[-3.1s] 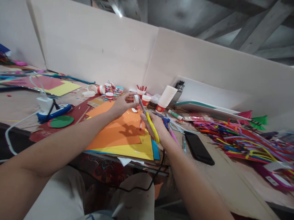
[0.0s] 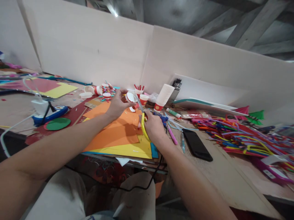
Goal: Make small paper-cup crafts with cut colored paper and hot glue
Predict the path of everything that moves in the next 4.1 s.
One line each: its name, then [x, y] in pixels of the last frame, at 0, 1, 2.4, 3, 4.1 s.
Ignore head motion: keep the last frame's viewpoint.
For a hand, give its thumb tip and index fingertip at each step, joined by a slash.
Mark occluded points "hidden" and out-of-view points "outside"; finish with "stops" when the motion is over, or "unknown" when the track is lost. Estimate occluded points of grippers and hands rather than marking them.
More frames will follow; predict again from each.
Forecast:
left hand: [137, 104]/[127, 93] [134, 100]/[129, 92] [131, 96]/[135, 97] [127, 89]/[133, 94] [126, 88]/[134, 95]
right hand: [142, 116]/[143, 112] [147, 117]/[145, 112] stops

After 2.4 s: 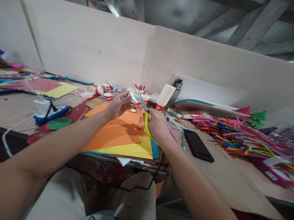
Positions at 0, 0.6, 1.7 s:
left hand: [133, 96]/[136, 97] [128, 89]/[134, 94] [128, 88]/[135, 95]

